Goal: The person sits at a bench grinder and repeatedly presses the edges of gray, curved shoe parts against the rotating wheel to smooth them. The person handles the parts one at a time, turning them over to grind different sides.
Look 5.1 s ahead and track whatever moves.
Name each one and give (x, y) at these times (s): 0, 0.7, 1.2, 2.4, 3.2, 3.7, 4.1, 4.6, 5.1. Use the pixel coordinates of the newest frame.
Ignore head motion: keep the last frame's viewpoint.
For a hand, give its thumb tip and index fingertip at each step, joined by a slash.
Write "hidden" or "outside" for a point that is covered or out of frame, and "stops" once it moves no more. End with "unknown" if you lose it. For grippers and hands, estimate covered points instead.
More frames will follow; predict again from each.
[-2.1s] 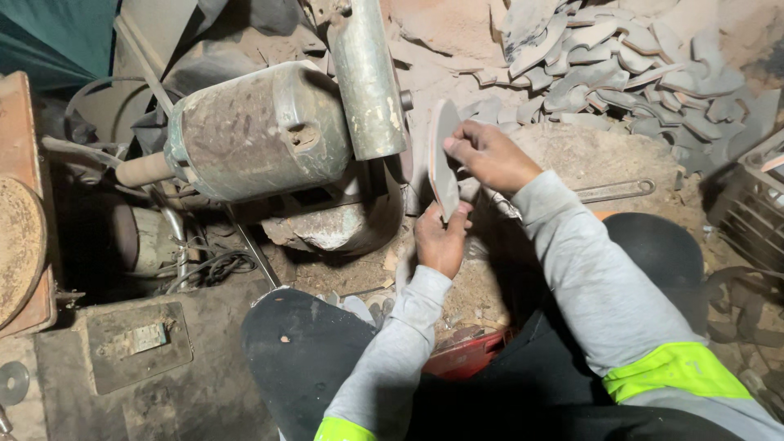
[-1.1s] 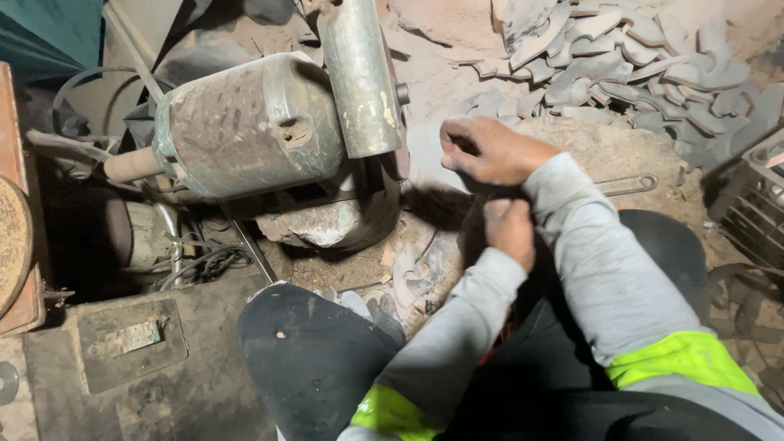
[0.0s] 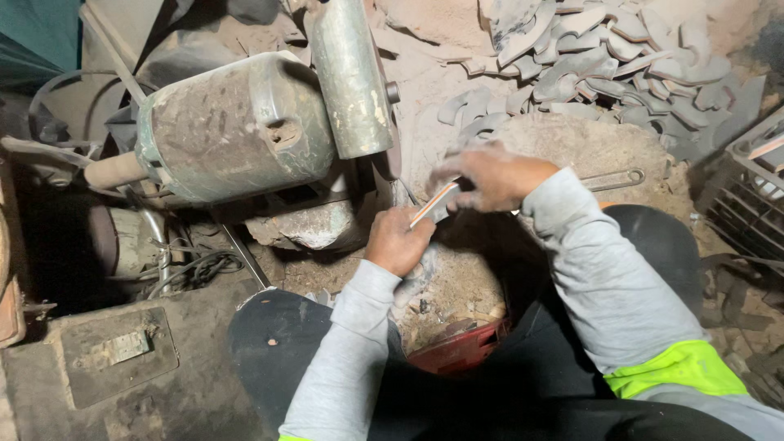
gray curved shoe part with orange-striped edge: (434, 203) (435, 174) (432, 169) (434, 164) (438, 160) (442, 161) (447, 168) (447, 171) (441, 172)
left hand: (427, 218)/(424, 222) (432, 217)/(441, 223) (424, 211)/(434, 220) (503, 205)/(499, 222) (500, 200)/(504, 204) (433, 200)/(446, 203) (446, 217)/(422, 195) (467, 226)/(461, 201) (458, 232)/(457, 204)
right hand: (453, 212)/(437, 191) (420, 152)/(415, 140) (415, 145)/(413, 133) (429, 154)/(432, 142) (427, 140)/(431, 126) (425, 120)/(436, 119) (443, 146)/(441, 127) (443, 148)/(446, 143) (450, 145)/(444, 145)

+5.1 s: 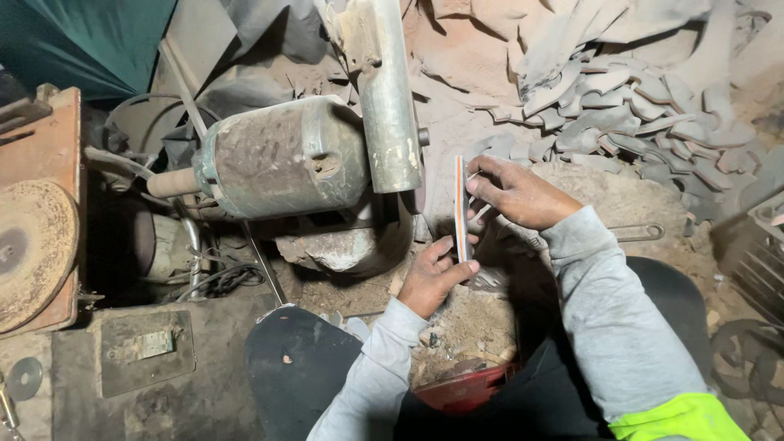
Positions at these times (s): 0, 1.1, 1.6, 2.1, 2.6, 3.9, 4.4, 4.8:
gray curved shoe part with orange-striped edge: (462, 209) (450, 200) (452, 228) (455, 223) (447, 196) (464, 230) (439, 183) (434, 180)
left hand: (474, 268)/(475, 242) (471, 221)/(486, 221) (481, 257)/(489, 251) (474, 262)/(477, 246) (468, 219)/(482, 216) (446, 249)/(428, 231) (451, 230)/(447, 223) (447, 222)/(443, 215)
right hand: (472, 186)/(466, 185) (442, 154)/(448, 155) (445, 188)/(451, 184) (458, 192)/(460, 183) (436, 158)/(443, 144) (461, 222)/(474, 212) (445, 200)/(449, 188) (439, 195)/(441, 172)

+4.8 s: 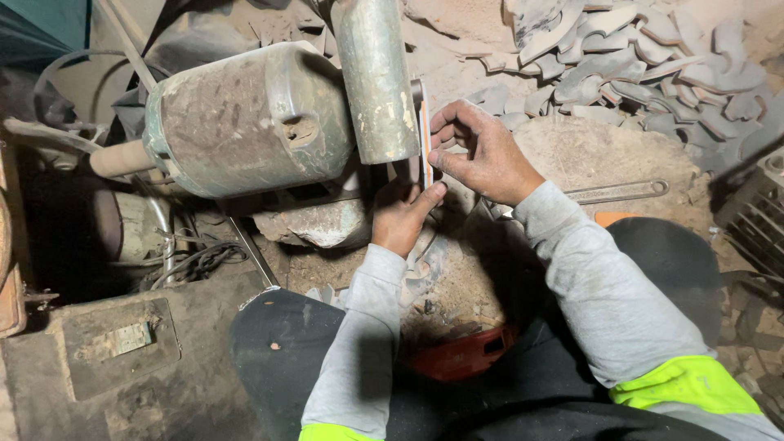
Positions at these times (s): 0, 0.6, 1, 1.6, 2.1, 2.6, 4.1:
gray curved shoe part with orange-striped edge: (425, 141) (425, 137) (424, 138) (429, 193) (425, 165) (438, 203) (429, 183)
left hand: (440, 187)/(435, 179) (437, 190)/(434, 178) (437, 191)/(433, 174) (449, 236)/(432, 198) (443, 214)/(435, 182) (430, 223)/(419, 201) (452, 226)/(448, 199)
right hand: (432, 159)/(433, 132) (432, 160)/(436, 133) (430, 161)/(434, 136) (443, 216)/(444, 191) (432, 180)/(434, 154) (447, 218)/(439, 167) (435, 183)/(442, 167)

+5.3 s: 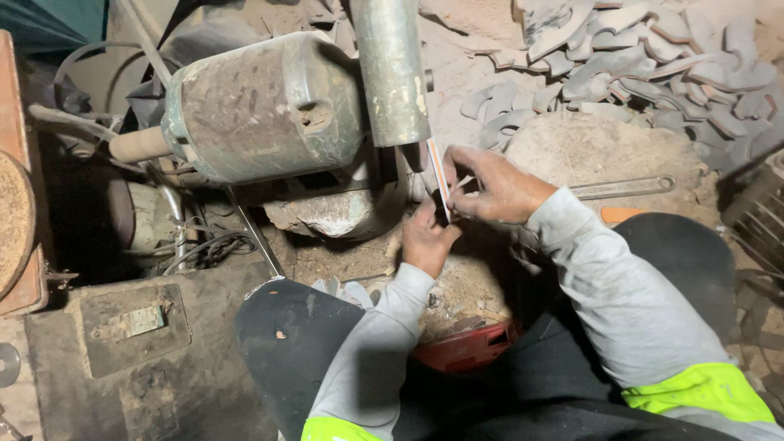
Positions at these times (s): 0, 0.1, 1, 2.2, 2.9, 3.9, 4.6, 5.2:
gray curved shoe part with orange-striped edge: (440, 180) (445, 188) (443, 148) (440, 163) (439, 160) (440, 171) (439, 172) (447, 157)
left hand: (460, 225)/(445, 189) (455, 224)/(431, 190) (454, 203)/(442, 167) (450, 211)/(446, 178) (449, 200)/(451, 176) (451, 221)/(447, 186) (449, 221)/(450, 192) (456, 216)/(444, 176)
right hand: (455, 202)/(449, 171) (464, 204)/(456, 181) (444, 159)/(451, 133) (444, 165)/(451, 139) (443, 155)/(449, 134) (445, 172)/(450, 158) (440, 170)/(451, 158) (454, 160)/(457, 138)

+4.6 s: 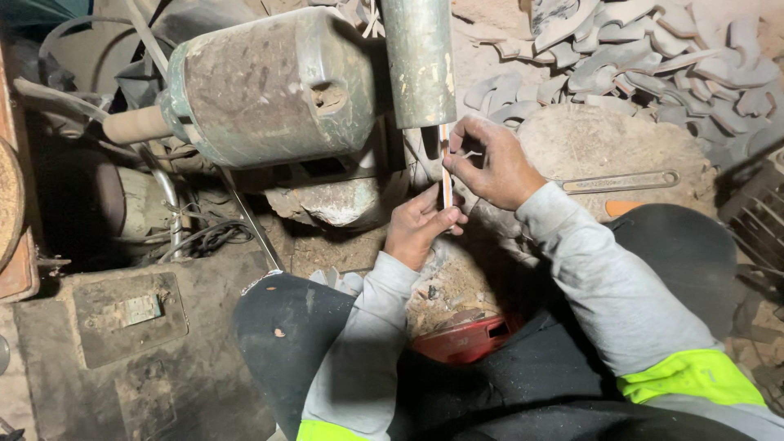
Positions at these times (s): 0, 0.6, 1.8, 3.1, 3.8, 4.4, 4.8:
gray curved shoe part with orange-striped edge: (445, 162) (454, 146) (445, 169) (231, 369) hidden hidden hidden
gray curved shoe part with orange-striped edge: hidden hidden hidden (410, 259) (410, 259) (469, 175) (492, 149)
left hand: (454, 212)/(455, 183) (461, 207)/(449, 166) (455, 218)/(455, 193) (263, 368)/(226, 368) (252, 379)/(233, 369) (468, 233)/(448, 199) (515, 208)/(518, 206)
right hand: (447, 159)/(458, 148) (462, 149)/(466, 127) (448, 163)/(458, 149) (454, 250)/(449, 238) (417, 268)/(422, 258) (454, 157)/(454, 148) (498, 123)/(489, 130)

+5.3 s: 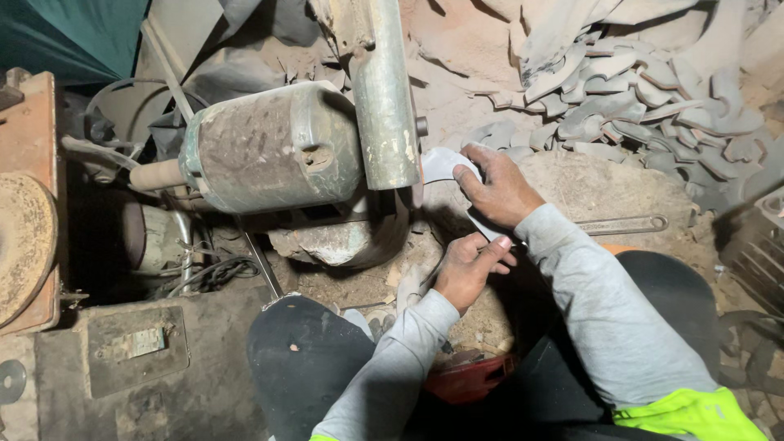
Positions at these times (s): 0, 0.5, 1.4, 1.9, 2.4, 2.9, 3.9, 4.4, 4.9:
gray curved shoe part with orange-striped edge: (468, 190) (465, 202) (459, 186) (478, 152) (475, 151) (445, 166) (440, 167) (466, 194) (445, 181)
left hand: (506, 240)/(512, 249) (498, 252)/(496, 251) (525, 198)/(528, 176) (542, 151)/(549, 133) (529, 178)/(553, 159) (481, 230)/(479, 242) (481, 232)/(474, 244) (498, 244)/(497, 239) (481, 224)/(489, 230)
right hand: (457, 169)/(460, 158) (455, 188)/(458, 182) (450, 180)/(462, 177) (450, 173)/(463, 170) (452, 171)/(466, 167) (446, 172)/(455, 164) (443, 175)/(454, 168) (467, 195)/(470, 187) (442, 177)/(452, 170)

